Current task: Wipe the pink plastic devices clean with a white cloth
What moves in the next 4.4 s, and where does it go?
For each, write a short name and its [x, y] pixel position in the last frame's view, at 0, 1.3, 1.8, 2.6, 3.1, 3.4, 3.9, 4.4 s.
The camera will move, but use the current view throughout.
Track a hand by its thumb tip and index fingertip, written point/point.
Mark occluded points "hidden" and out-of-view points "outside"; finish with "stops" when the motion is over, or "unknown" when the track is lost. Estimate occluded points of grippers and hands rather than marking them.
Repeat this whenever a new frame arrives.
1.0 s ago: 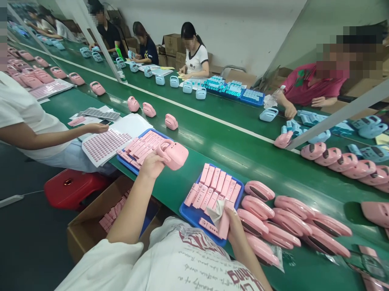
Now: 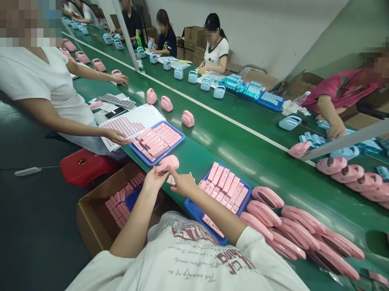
white cloth: [172, 179] [273, 204] [339, 259] [288, 239] [297, 235] [306, 253] [316, 274] outside
pink speaker with handle: hidden [259, 224] [305, 253] [285, 228] [279, 232] [277, 241] [274, 254] [269, 252]
pink stick microphone: hidden [283, 218] [365, 281] hidden hidden [298, 239] [332, 286] outside
right hand: [173, 186]/[169, 165] [294, 208]/[274, 203] [387, 272]/[347, 252] [297, 247]/[277, 230] [307, 262]/[284, 229] unknown

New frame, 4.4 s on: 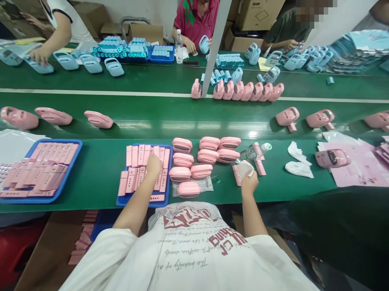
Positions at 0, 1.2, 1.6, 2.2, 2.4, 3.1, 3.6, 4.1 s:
white cloth: [245, 169] [211, 147] [192, 167] [191, 172] [209, 158] [213, 170] [238, 167] [229, 173]
pink stick microphone: hidden [183, 170] [182, 168] [188, 168] [189, 168] [220, 174] [240, 175] hidden
right hand: [250, 171]/[247, 169] [217, 147]/[207, 144] [193, 175]/[182, 168] [195, 181]/[183, 174] [221, 157]/[208, 156] [219, 166]/[220, 162] [234, 170]/[239, 168] [231, 169]/[229, 166]

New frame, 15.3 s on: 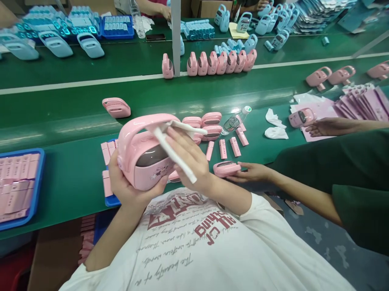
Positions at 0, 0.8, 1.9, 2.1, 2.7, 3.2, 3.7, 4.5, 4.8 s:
white cloth: [176, 145] [180, 127] [185, 139] [197, 141] [181, 144] [181, 143] [180, 145] [210, 153] [217, 154]
pink speaker with handle: [148, 154] [159, 141] [162, 145] [175, 142] [150, 146] [162, 146] [163, 163] [120, 112] [110, 109]
left hand: [168, 176]/[128, 148] [161, 152]/[153, 132] [148, 143]/[169, 148] [157, 142]/[170, 141] [121, 154]/[155, 131] [172, 170]/[146, 130] [159, 151]/[155, 153] [120, 114]/[119, 115] [115, 111]/[109, 107]
right hand: [172, 173]/[156, 145] [186, 146]/[174, 122] [176, 152]/[173, 128] [177, 151]/[181, 124] [166, 166]/[165, 143] [162, 161]/[164, 133] [165, 152]/[167, 148] [204, 149]/[208, 149] [208, 151]/[212, 153]

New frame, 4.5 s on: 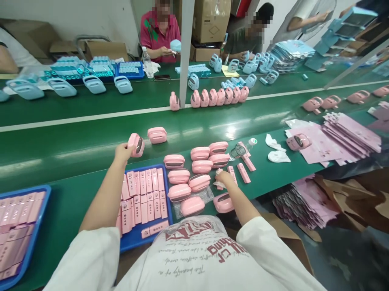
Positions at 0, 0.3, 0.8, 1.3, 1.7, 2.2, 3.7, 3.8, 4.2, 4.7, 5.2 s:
white cloth: [219, 179] [230, 182] [182, 172] [210, 178] [224, 173] [189, 166] [219, 173] [219, 160] [216, 175] [219, 175] [232, 175]
pink stick microphone: [219, 173] [225, 179] [174, 158] [174, 155] [173, 151] [172, 146] stops
pink speaker with handle: [136, 145] [126, 142] [135, 139] stops
pink speaker with handle: [157, 135] [157, 135] [157, 135] [157, 135] [169, 133] [199, 177] [220, 200] [231, 213] [235, 226] [245, 235] [224, 214]
left hand: [135, 146]/[133, 148] [130, 144]/[124, 140] [178, 157]/[177, 161] unknown
right hand: [214, 176]/[217, 175] [220, 180]/[224, 181] [175, 169]/[178, 165] [208, 169]/[207, 172] [227, 166]/[223, 165] [186, 186]/[173, 164] [218, 164]/[205, 162] [232, 160]/[211, 157] [212, 195]/[194, 179] [219, 171]/[206, 164] [242, 191]/[209, 168]

